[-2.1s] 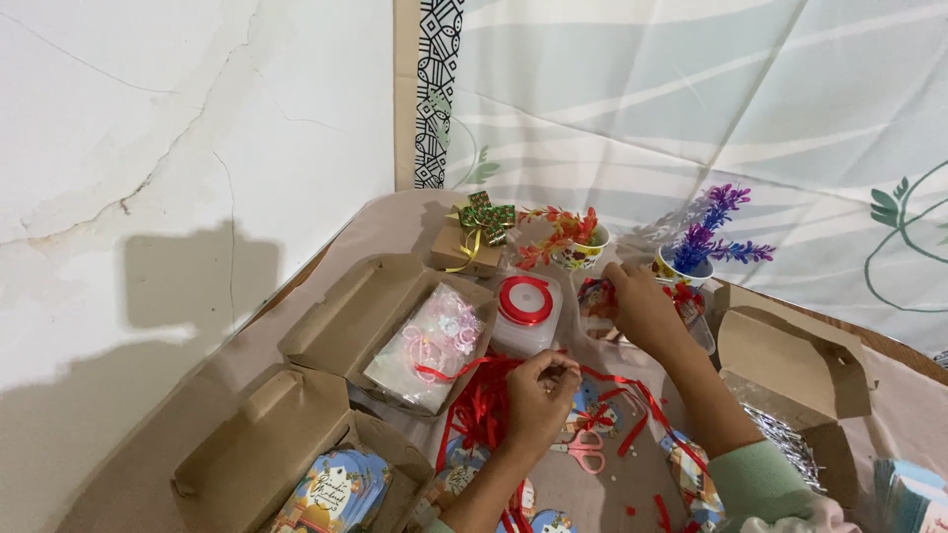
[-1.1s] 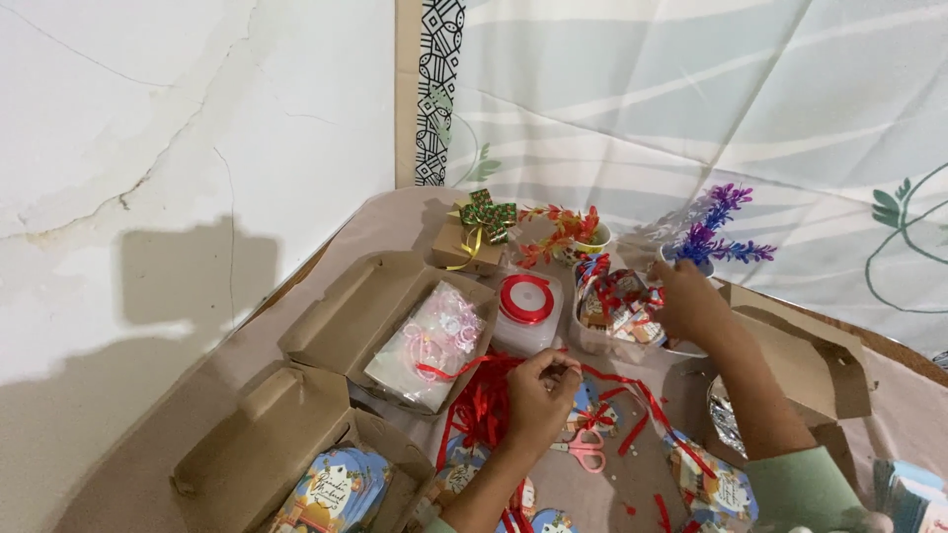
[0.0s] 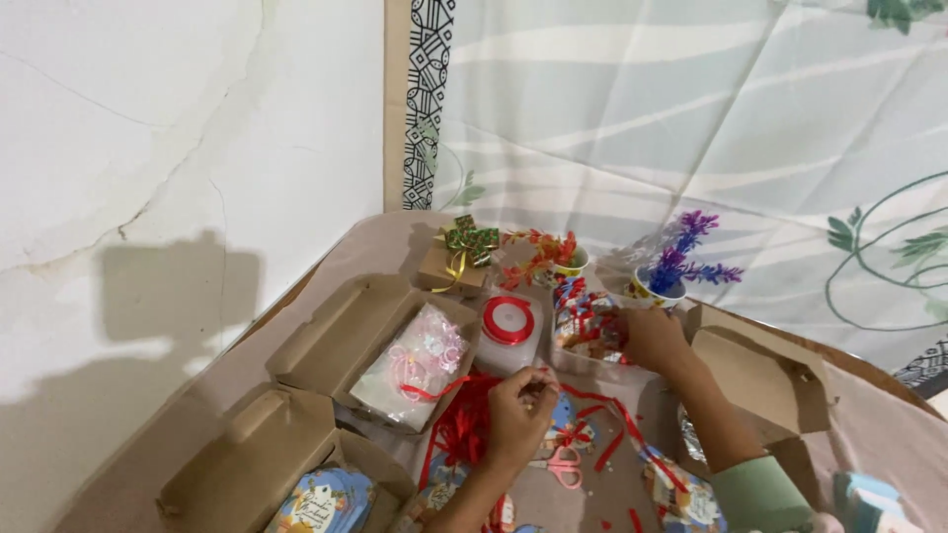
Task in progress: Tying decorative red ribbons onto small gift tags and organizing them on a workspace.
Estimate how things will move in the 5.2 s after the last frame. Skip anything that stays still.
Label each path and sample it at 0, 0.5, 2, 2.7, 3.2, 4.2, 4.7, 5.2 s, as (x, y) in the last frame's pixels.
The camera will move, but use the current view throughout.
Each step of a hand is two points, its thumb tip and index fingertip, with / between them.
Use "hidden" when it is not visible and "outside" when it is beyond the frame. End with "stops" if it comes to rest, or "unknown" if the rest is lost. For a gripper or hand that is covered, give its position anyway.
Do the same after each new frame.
bunch of gift tags with red ribbons: (588, 323) (598, 319) (592, 315) (590, 313) (595, 313) (588, 309) (590, 311) (582, 301)
left hand: (555, 394)/(558, 389) (588, 354)/(589, 352) (567, 335)/(566, 317) (571, 342)/(566, 326) (574, 341)/(567, 330) (576, 332)/(574, 329) (572, 334)/(568, 322) (571, 332)/(570, 318)
right hand: (625, 341)/(624, 328) (655, 314)/(648, 311) (609, 346)/(613, 349) (610, 332)/(621, 322) (616, 330)/(615, 318) (613, 318)/(618, 302) (603, 334)/(620, 323) (596, 336)/(605, 307)

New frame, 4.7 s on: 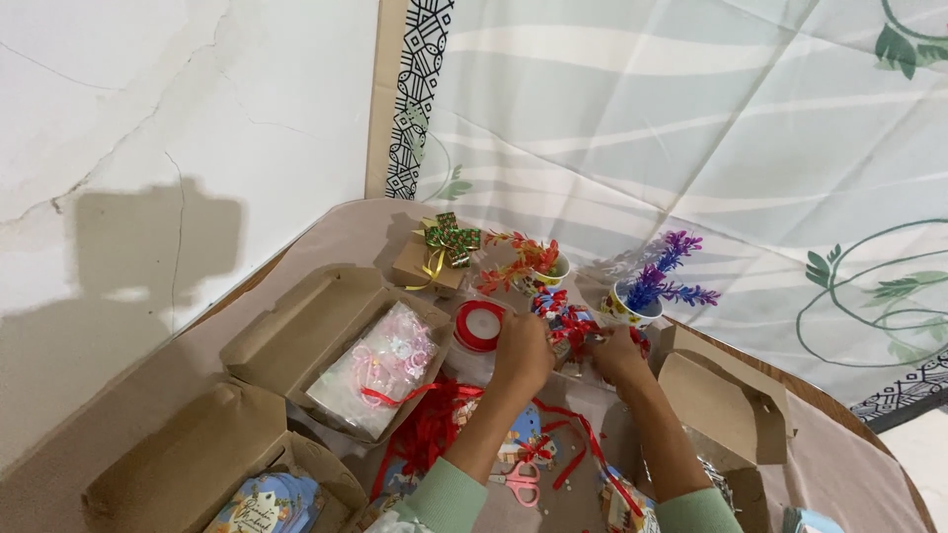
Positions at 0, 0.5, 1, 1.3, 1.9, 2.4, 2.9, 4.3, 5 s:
bunch of gift tags with red ribbons: (569, 327) (561, 318) (570, 320) (571, 322) (570, 322) (574, 329) (573, 331) (557, 438) (529, 429)
left hand: (548, 349)/(546, 336) (547, 347)/(547, 333) (553, 334)/(556, 330) (549, 332)/(555, 330) (540, 323)/(548, 319) (540, 326)/(547, 323) (545, 324)/(544, 325) (547, 428)/(543, 434) (524, 436)/(525, 423)
right hand: (579, 348)/(598, 338) (572, 352)/(584, 322) (558, 356)/(576, 322) (562, 355)/(571, 337) (567, 356)/(574, 341) (567, 356)/(574, 337) (563, 351)/(565, 334) (558, 439)/(562, 409) (559, 460)/(584, 416)

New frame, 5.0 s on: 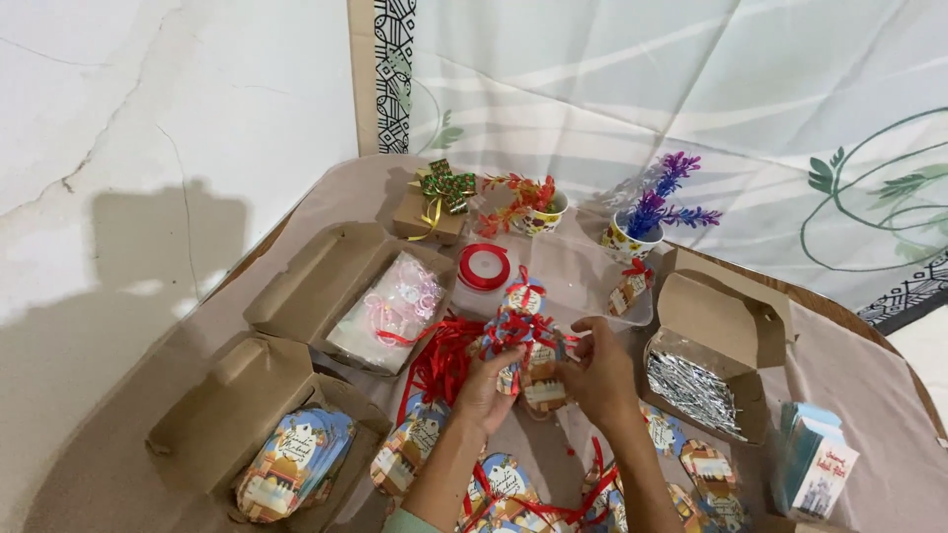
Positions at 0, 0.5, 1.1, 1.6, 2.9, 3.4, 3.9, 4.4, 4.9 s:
bunch of gift tags with red ribbons: (526, 346) (512, 341) (511, 342) (509, 340) (513, 334) (511, 333) (511, 334) (507, 332) (497, 328)
left hand: (522, 353)/(522, 342) (518, 349)/(498, 332) (515, 360)/(507, 338) (515, 360)/(505, 339) (512, 357)/(507, 337) stops
right hand: (555, 371)/(575, 332) (523, 374)/(555, 359) (549, 366)/(553, 353) (534, 368)/(549, 354) (577, 268)/(573, 269) (567, 263)/(564, 272) (573, 267)/(569, 275) (569, 283)/(560, 283) (529, 331)/(535, 317)

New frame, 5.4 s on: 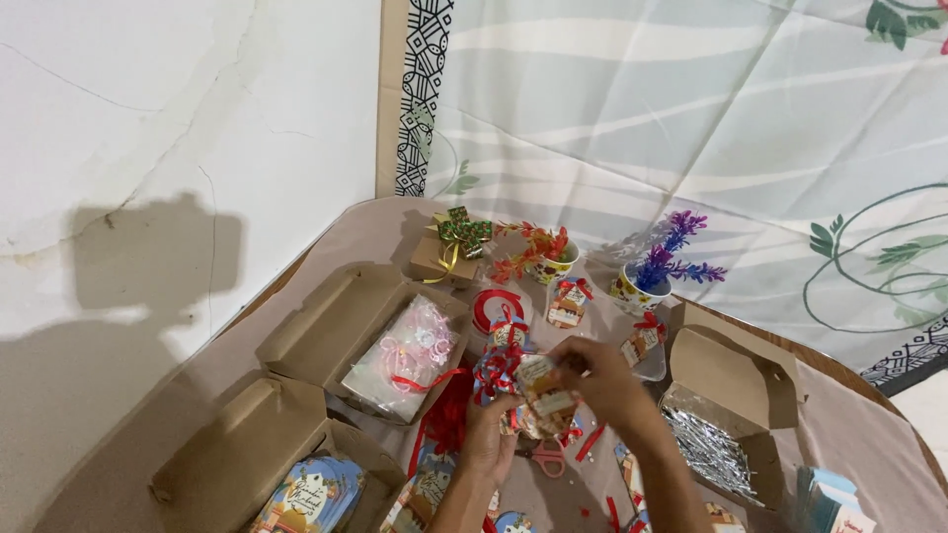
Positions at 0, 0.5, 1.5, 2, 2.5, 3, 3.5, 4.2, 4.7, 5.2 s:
gift tag with red ribbon: (545, 391) (622, 307) (603, 314) (604, 315) (613, 317) (606, 316) (609, 319) (608, 320) (608, 319) (610, 310)
right hand: (560, 377)/(545, 368) (653, 317)/(652, 310) (642, 308)/(638, 293) (606, 298)/(612, 286) (632, 302)/(636, 288) (609, 317)/(607, 285) (616, 317)/(611, 288) (620, 317)/(608, 287) (620, 301)/(615, 289) (628, 300)/(622, 292)

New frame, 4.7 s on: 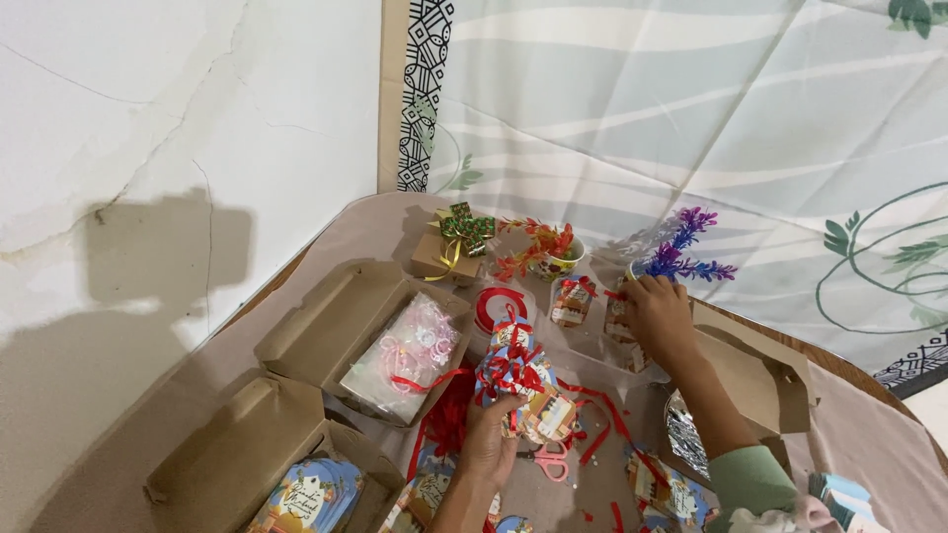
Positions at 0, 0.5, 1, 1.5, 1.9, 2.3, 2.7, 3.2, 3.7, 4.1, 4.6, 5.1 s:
gift tag with red ribbon: (630, 355) (630, 355) (630, 355) (630, 355) (630, 355) (630, 355) (640, 338) (641, 333) (638, 335) (633, 340) (645, 336) (644, 333)
right hand: (630, 300)/(626, 287) (639, 300)/(632, 291) (643, 292)/(641, 277) (635, 299)/(630, 285) (636, 301)/(632, 280) (665, 327)/(674, 298) (671, 319)/(669, 311) (665, 323)/(664, 309) (667, 321)/(671, 300) (647, 331)/(664, 293) (649, 330)/(662, 299) (661, 320)/(667, 305)

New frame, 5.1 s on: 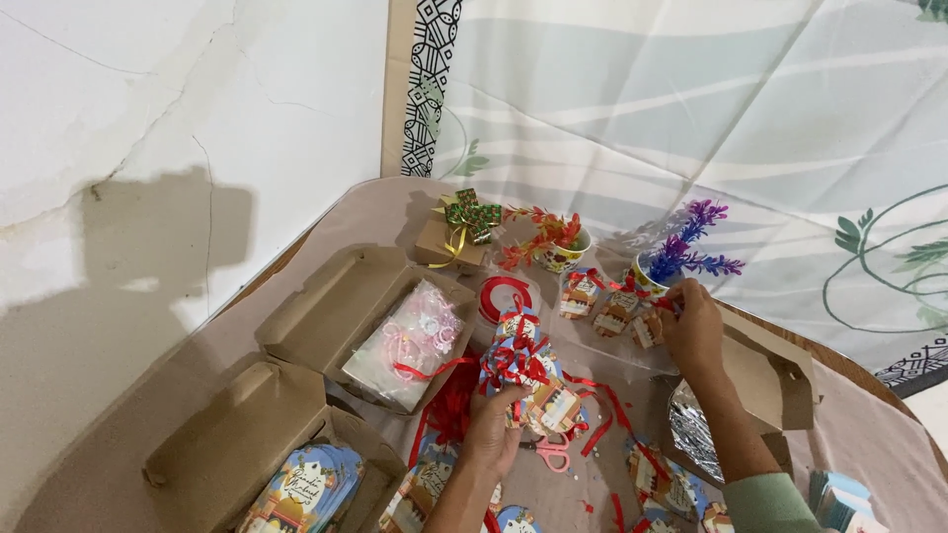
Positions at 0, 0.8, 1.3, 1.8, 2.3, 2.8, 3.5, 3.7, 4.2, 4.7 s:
gift tag with red ribbon: hidden hidden hidden (549, 387) (566, 380) (591, 307) (582, 303) (583, 301) stops
right hand: (665, 314)/(672, 298) (658, 297)/(671, 285) (547, 384)/(552, 335) (553, 380)/(546, 340) (564, 369)/(550, 333) (610, 309)/(609, 296) (603, 313)/(607, 313) (605, 317)/(599, 313) (604, 311)/(608, 301) (559, 362)/(559, 344)

